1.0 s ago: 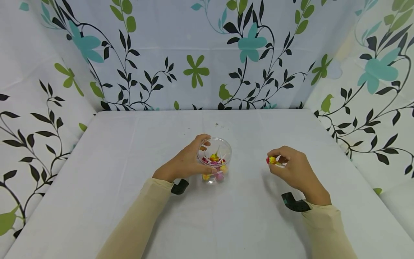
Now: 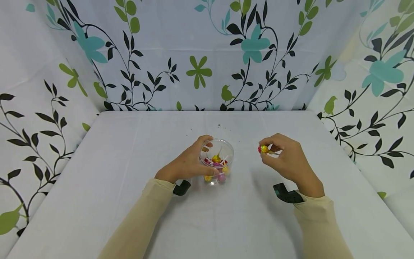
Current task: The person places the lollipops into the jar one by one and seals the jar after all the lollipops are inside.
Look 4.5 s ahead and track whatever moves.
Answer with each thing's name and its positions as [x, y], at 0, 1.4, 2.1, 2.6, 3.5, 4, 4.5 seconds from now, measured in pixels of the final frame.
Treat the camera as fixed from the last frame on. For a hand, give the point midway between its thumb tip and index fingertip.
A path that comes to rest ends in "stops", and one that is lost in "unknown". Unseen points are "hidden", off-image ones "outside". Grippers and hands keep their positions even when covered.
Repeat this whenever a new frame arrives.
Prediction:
yellow and pink lollipop bunch: [264, 150] [233, 149] [213, 160] hidden hidden hidden hidden
clear round jar lid: hidden hidden hidden [179, 181] [179, 180] [181, 157] [193, 141]
left hand: [214, 154] [214, 154] [214, 154] [194, 139] [182, 173] [184, 154] [193, 137]
right hand: [257, 150] [226, 149] [221, 150] [224, 147] [222, 147] [220, 148] [218, 150]

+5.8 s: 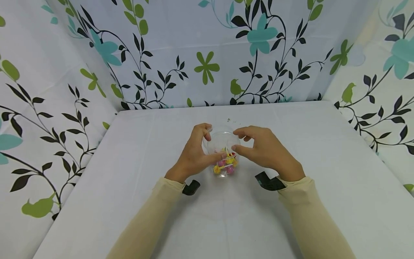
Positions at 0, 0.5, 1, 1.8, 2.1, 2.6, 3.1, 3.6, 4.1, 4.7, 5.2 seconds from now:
right hand: [230, 141] [231, 143] [229, 145] [218, 151] [216, 152] [218, 151] [220, 151] stops

